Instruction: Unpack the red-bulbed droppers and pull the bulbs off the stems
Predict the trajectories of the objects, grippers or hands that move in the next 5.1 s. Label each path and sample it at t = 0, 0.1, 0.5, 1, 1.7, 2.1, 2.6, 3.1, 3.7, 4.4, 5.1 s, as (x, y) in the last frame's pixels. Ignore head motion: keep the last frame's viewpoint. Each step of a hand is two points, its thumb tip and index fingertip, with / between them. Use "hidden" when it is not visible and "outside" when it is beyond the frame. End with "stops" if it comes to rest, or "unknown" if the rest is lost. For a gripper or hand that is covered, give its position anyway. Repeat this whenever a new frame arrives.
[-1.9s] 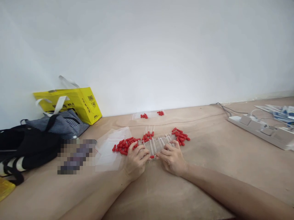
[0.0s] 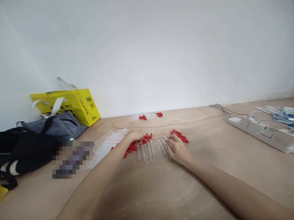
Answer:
red-bulbed glass dropper: hidden (138, 131) (149, 152) (152, 159) hidden hidden hidden hidden hidden hidden hidden
red-bulbed glass dropper: (146, 134) (146, 134) (146, 134) (146, 134) (146, 134) (146, 134) (146, 134) (138, 132) (153, 157) (135, 154) (118, 144)
right hand: (167, 144)/(165, 143) (168, 144)/(165, 142) (158, 156)/(154, 147) (158, 158)/(156, 159) (169, 146)/(162, 141) (174, 143)/(168, 142) (171, 143)/(168, 143) (172, 140)/(170, 140) (158, 156)/(155, 157) (164, 149)/(159, 147) (159, 150)/(155, 151)

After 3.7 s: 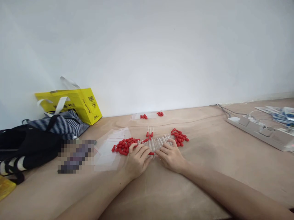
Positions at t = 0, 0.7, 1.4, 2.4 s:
red-bulbed glass dropper: (154, 153) (137, 150) (121, 141) hidden
red-bulbed glass dropper: (148, 132) (148, 132) (148, 132) (144, 126)
left hand: (150, 155)/(152, 153) (134, 152)/(138, 149) (122, 139)/(121, 138) (146, 130)/(144, 134)
right hand: (159, 153)/(156, 154) (165, 147)/(160, 145) (160, 148)/(156, 148) (170, 137)/(168, 137)

